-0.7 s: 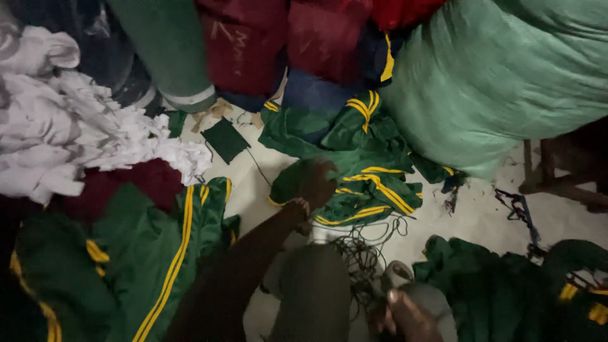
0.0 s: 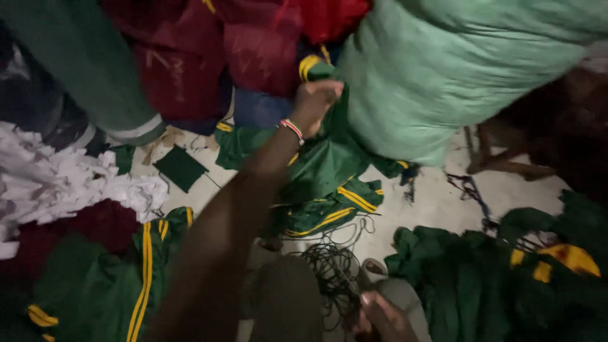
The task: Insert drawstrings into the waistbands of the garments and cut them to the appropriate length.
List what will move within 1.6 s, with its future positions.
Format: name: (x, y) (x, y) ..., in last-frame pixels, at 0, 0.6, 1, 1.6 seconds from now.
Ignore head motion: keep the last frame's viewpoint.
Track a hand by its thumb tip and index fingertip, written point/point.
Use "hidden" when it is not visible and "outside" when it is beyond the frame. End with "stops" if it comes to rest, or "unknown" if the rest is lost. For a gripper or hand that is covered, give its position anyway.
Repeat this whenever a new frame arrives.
green garment with yellow stripes: (328, 143) (150, 201) (345, 319) outside
right hand: (371, 302)/(364, 313) outside outside outside

